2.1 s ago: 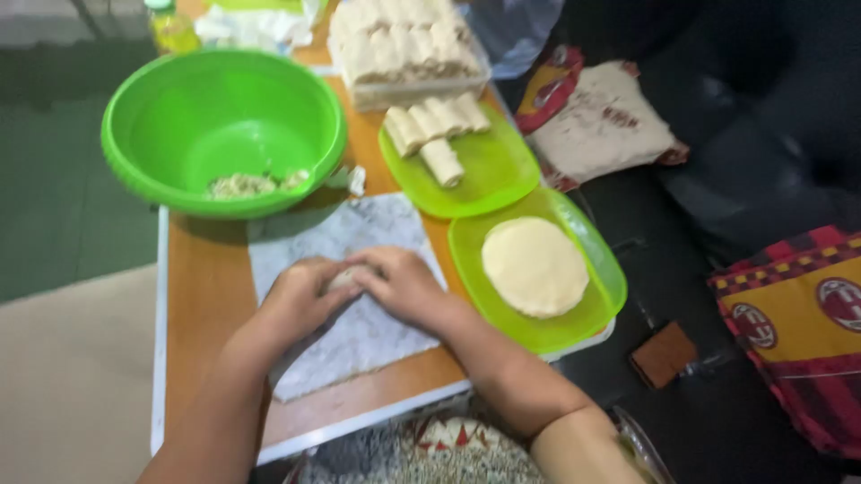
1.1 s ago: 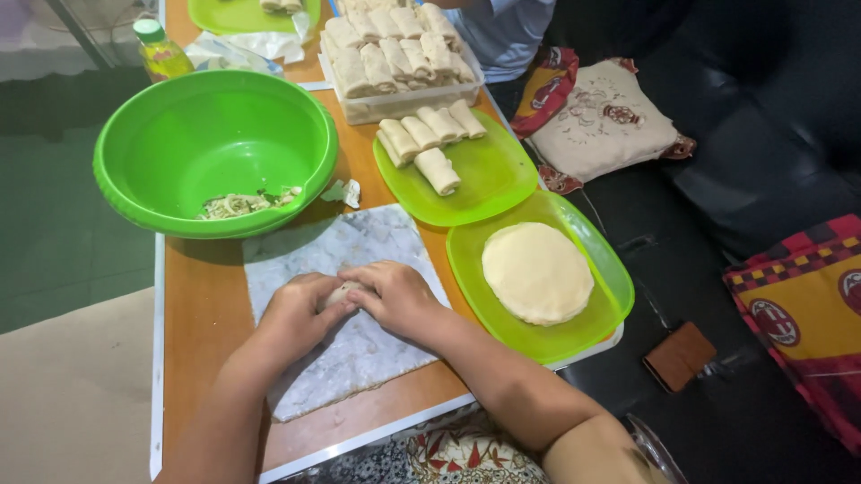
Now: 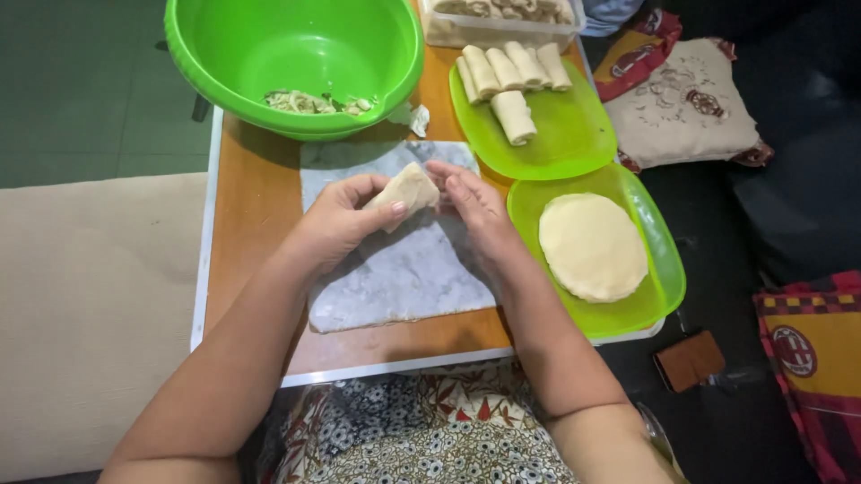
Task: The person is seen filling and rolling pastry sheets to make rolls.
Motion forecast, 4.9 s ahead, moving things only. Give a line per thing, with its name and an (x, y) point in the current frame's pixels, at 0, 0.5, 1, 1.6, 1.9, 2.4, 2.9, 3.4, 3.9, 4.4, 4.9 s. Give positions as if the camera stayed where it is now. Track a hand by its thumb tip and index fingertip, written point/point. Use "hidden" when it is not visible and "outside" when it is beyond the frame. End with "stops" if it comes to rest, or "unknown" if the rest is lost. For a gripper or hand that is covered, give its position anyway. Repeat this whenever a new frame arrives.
filled pastry roll: (404, 195) (406, 207) (404, 210) (402, 209) (397, 216) (401, 208) (397, 215) (402, 209) (399, 199) (405, 215) (403, 211)
left hand: (402, 209)/(406, 196) (412, 216)/(424, 201) (414, 230)/(426, 201) (406, 227)/(401, 180) (407, 229)/(392, 159) (406, 226)/(395, 165) (408, 229)/(408, 184) (408, 222)/(421, 194) (402, 209)/(414, 187) (396, 208)/(408, 203) (391, 195)/(412, 191)
right hand: (445, 182)/(427, 167) (438, 185)/(417, 189) (429, 191)/(414, 182) (413, 214)/(408, 183) (407, 219)/(406, 208) (414, 211)/(413, 175) (414, 209)/(410, 198) (430, 195)/(418, 184) (439, 189)/(424, 172) (445, 187)/(427, 170) (426, 206)/(421, 197)

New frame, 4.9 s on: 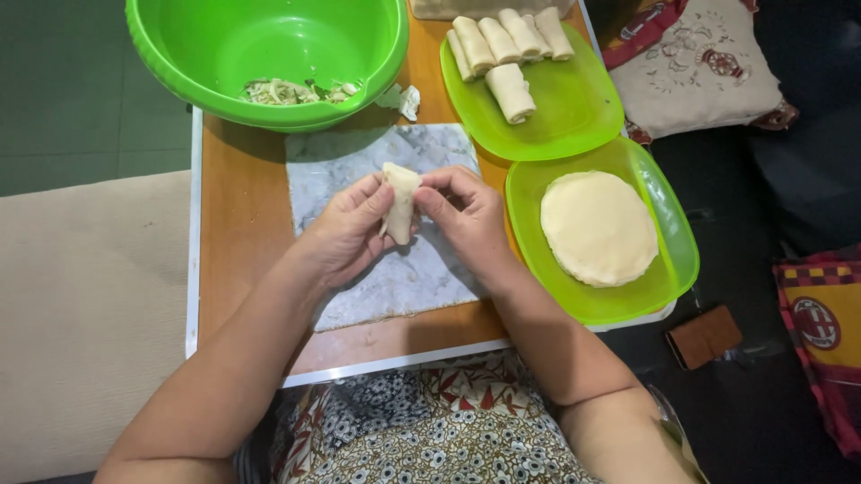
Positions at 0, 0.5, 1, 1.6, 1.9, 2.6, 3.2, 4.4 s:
filled pastry roll: (400, 202) (385, 185) (410, 194) (403, 210) (404, 211) (406, 204) (431, 160) (547, 87)
left hand: (385, 186)/(408, 181) (367, 176)/(385, 158) (396, 202)/(396, 174) (403, 217)/(415, 191) (407, 223)/(416, 190) (404, 212)/(413, 171) (348, 140)/(383, 141) (342, 148)/(364, 140)
right hand: (422, 195)/(417, 186) (381, 226)/(404, 167) (421, 215)/(416, 153) (414, 235)/(381, 194) (412, 233)/(382, 191) (417, 228)/(405, 156) (450, 168)/(442, 134) (566, 115)/(548, 51)

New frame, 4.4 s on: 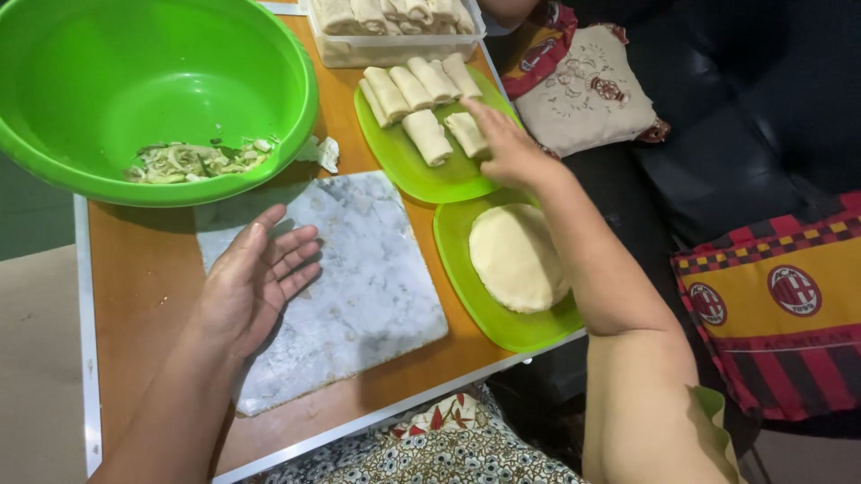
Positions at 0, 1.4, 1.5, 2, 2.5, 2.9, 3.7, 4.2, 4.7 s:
filled pastry roll: (467, 133) (456, 64) (453, 63) (454, 63) (455, 81) stops
filled pastry roll: (428, 137) (428, 137) (428, 137) (428, 137) (428, 137) (426, 125) (403, 131) (406, 158) (406, 158)
left hand: (256, 226)/(284, 209) (246, 222)/(279, 207) (246, 222)/(279, 207) (250, 219)/(283, 206) (251, 221)/(285, 200) (260, 219)/(289, 200) (264, 208)/(290, 188) (323, 272)/(323, 236) (479, 234)/(489, 222)
right hand: (488, 157)/(464, 100) (451, 72)/(480, 33) (450, 73)/(478, 35) (453, 71)/(464, 46) (431, 113)/(455, 83) (426, 141)/(445, 93) (411, 121)/(440, 63) (601, 218)/(594, 206) (533, 212)/(527, 204)

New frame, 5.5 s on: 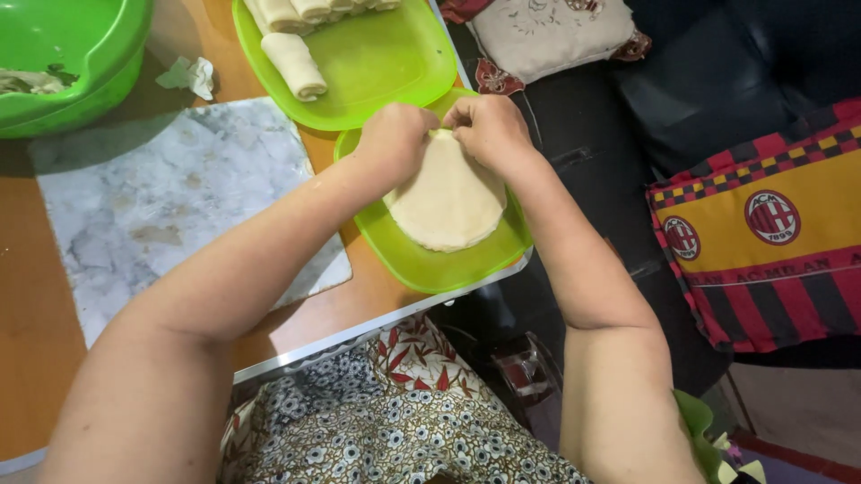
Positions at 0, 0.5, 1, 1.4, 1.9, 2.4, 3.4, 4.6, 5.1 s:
left hand: (425, 137)/(436, 130) (414, 138)/(426, 131) (410, 143)/(422, 129) (440, 259)/(446, 235) (438, 238)/(440, 229) (434, 238)/(436, 233) (436, 231)/(439, 225) (432, 231)/(442, 202) (446, 212)/(444, 202)
right hand: (455, 134)/(451, 123) (460, 128)/(453, 115) (446, 128)/(444, 116) (481, 216)/(477, 206) (471, 249)/(472, 230) (470, 236)/(472, 230) (454, 248)/(458, 235) (464, 215)/(464, 210) (435, 244)/(450, 210)

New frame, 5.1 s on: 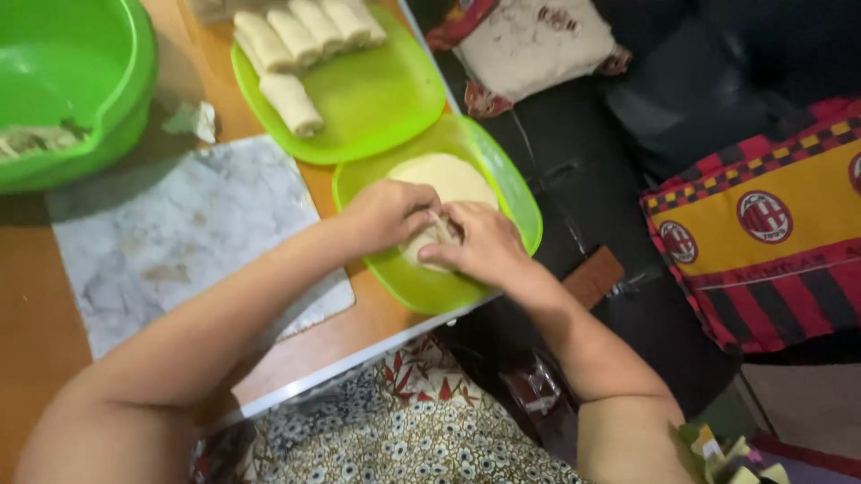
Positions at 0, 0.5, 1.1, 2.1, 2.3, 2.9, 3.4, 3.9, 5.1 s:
thin round pastry sheet: (443, 202) (436, 204) (440, 192) (458, 183) (466, 172) (505, 131) (360, 205) (230, 234) (253, 252)
left hand: (433, 221)/(431, 211) (414, 230)/(420, 207) (431, 210)/(432, 180) (432, 175)/(434, 150) (443, 158)/(447, 134) (486, 105)/(487, 88) (339, 162)/(351, 147) (154, 263)/(184, 244) (213, 223)/(184, 189)
right hand: (425, 252)/(437, 219) (438, 224)/(443, 224) (430, 215)/(439, 208) (471, 173)/(465, 172) (482, 154)/(478, 156) (536, 94)/(535, 102) (411, 161)/(417, 167) (258, 295)/(243, 276) (249, 198)/(258, 184)

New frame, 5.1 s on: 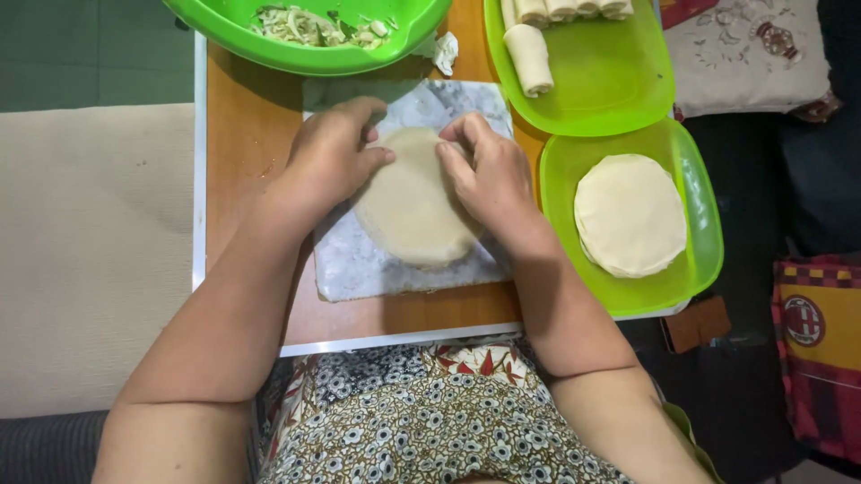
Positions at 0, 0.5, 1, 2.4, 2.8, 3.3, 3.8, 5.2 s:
left hand: (393, 156)/(380, 117) (390, 145)/(388, 136) (379, 128)/(384, 117) (363, 128)/(363, 117) (369, 154)/(364, 123) (352, 142)/(361, 125) (366, 152)/(362, 126) (373, 139)/(368, 110)
right hand: (440, 147)/(451, 137) (450, 147)/(452, 126) (451, 144)/(451, 126) (387, 179)/(374, 145) (384, 184)/(367, 143) (404, 172)/(387, 143) (386, 176)/(376, 134) (465, 182)/(463, 181)

